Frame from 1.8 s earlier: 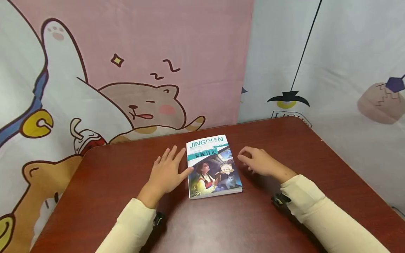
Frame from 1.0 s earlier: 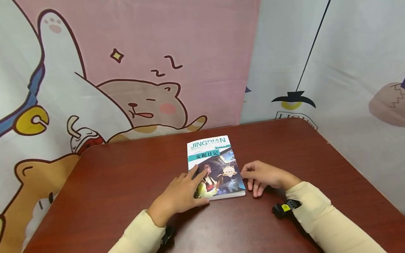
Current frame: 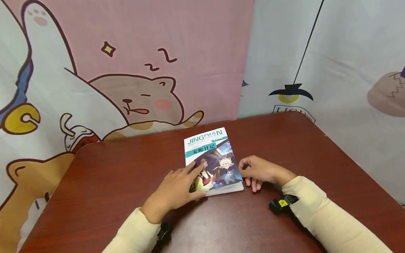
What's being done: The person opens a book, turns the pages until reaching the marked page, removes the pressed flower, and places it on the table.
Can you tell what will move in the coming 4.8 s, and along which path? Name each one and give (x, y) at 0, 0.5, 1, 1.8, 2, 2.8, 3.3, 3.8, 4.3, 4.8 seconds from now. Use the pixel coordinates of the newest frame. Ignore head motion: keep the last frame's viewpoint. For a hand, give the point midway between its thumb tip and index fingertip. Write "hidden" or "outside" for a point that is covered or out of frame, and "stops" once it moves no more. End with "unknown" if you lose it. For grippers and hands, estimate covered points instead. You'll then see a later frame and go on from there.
paperback book with teal and white illustrated cover: (213, 161) (212, 160) (213, 162) (212, 163) (212, 163) (206, 163) (202, 163) (196, 163) stops
left hand: (211, 179) (211, 179) (208, 175) (196, 168) (193, 167) (176, 172) (165, 173) (154, 182) (153, 189) (159, 191)

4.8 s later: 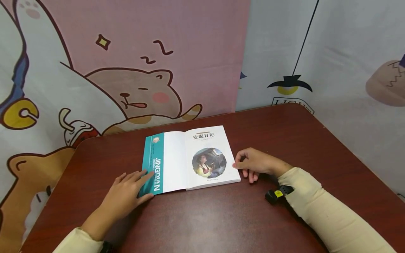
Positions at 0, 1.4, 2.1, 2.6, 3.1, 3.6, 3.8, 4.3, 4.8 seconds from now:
left hand: (157, 184) (201, 173) (219, 176) (218, 175) (217, 175) (216, 174) (216, 175) (216, 174) (218, 169)

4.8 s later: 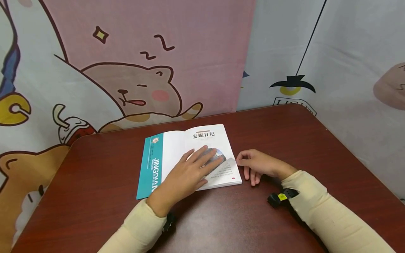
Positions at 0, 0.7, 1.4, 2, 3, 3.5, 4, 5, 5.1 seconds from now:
left hand: (219, 171) (213, 171) (208, 168) (199, 170) (194, 170) (207, 171) (214, 175) stops

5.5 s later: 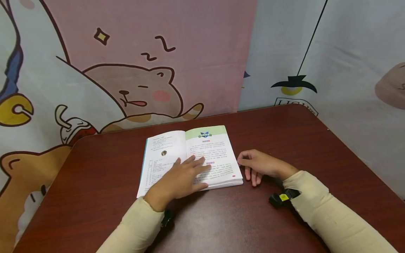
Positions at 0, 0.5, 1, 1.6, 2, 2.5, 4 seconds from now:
left hand: (214, 176) (214, 174) (215, 168) (210, 168) (207, 169) (206, 168) (195, 170)

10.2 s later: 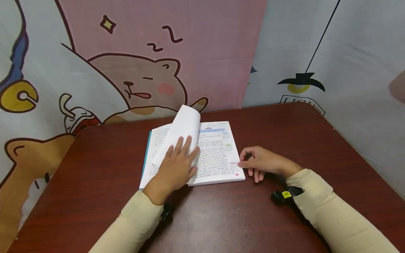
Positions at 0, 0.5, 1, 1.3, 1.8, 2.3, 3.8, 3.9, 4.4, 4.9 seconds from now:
left hand: (202, 158) (199, 160) (208, 163) (212, 168) (213, 170) (213, 170) (215, 160) (216, 159) (215, 164) (211, 167)

